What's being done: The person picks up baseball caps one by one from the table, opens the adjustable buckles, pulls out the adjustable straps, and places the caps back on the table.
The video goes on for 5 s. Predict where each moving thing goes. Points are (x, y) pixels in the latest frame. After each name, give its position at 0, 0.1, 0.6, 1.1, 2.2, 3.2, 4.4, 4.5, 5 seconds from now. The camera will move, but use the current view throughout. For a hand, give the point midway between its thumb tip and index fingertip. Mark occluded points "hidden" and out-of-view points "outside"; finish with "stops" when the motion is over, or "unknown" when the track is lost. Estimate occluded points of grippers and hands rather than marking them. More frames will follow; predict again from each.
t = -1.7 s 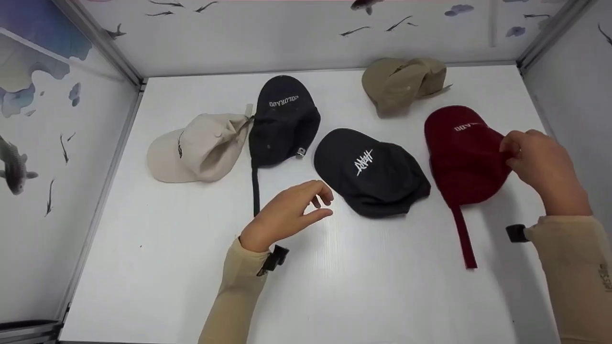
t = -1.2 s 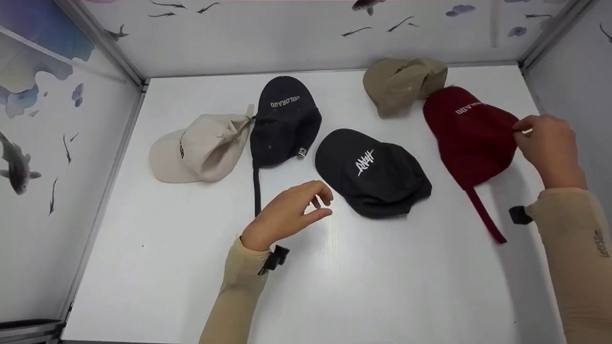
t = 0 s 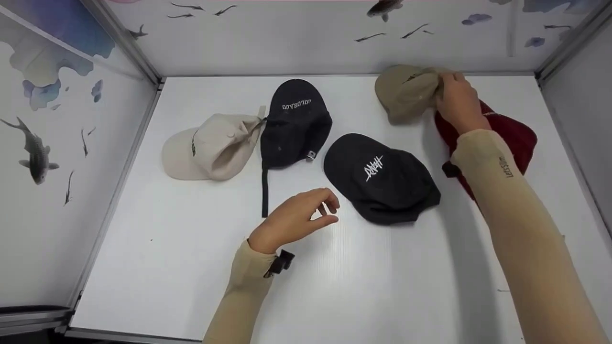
khaki baseball cap: (410, 92) (406, 92) (396, 98) (406, 116) (386, 176) (368, 160) (358, 154) stops
left hand: (341, 214) (341, 214) (340, 215) (343, 216) (366, 177) (338, 165) (358, 180) (367, 186) (367, 184)
right hand: (443, 86) (440, 89) (429, 96) (432, 81) (401, 138) (388, 175) (387, 182) (385, 181) (382, 184)

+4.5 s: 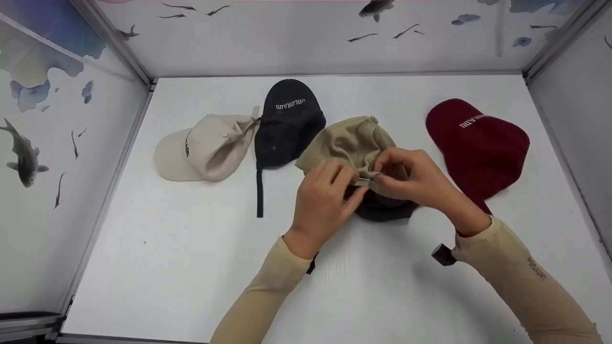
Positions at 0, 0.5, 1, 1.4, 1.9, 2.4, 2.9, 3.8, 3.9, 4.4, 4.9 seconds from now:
khaki baseball cap: (350, 150) (351, 148) (353, 148) (353, 149) (358, 159) (359, 156) (356, 162) (353, 178) (356, 183) (365, 191) (379, 175)
left hand: (362, 183) (362, 181) (357, 179) (347, 175) (340, 167) (342, 175) (335, 171) (307, 172) (311, 174) (322, 179) (315, 173)
right hand: (379, 178) (376, 181) (374, 179) (380, 179) (375, 182) (365, 181) (376, 184) (390, 203) (387, 194) (379, 173) (394, 138)

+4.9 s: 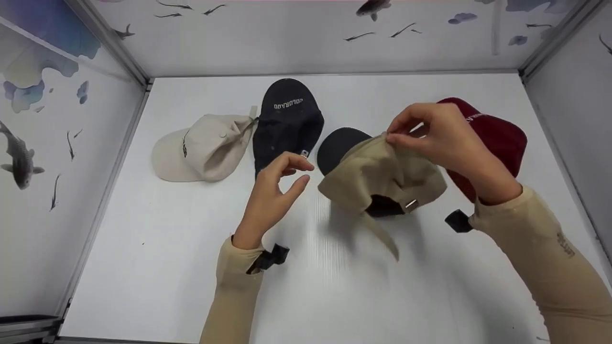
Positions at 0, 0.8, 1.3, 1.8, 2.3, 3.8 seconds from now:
khaki baseball cap: (381, 174) (372, 120) (377, 113) (382, 110) stops
black cap with white graffiti logo: (349, 146) (349, 146) (349, 146) (371, 174) (386, 182) (378, 176)
left hand: (315, 173) (314, 179) (321, 183) (323, 186) (323, 188) (393, 239)
right hand: (393, 137) (394, 101) (400, 130) (407, 194) (410, 169) (409, 167)

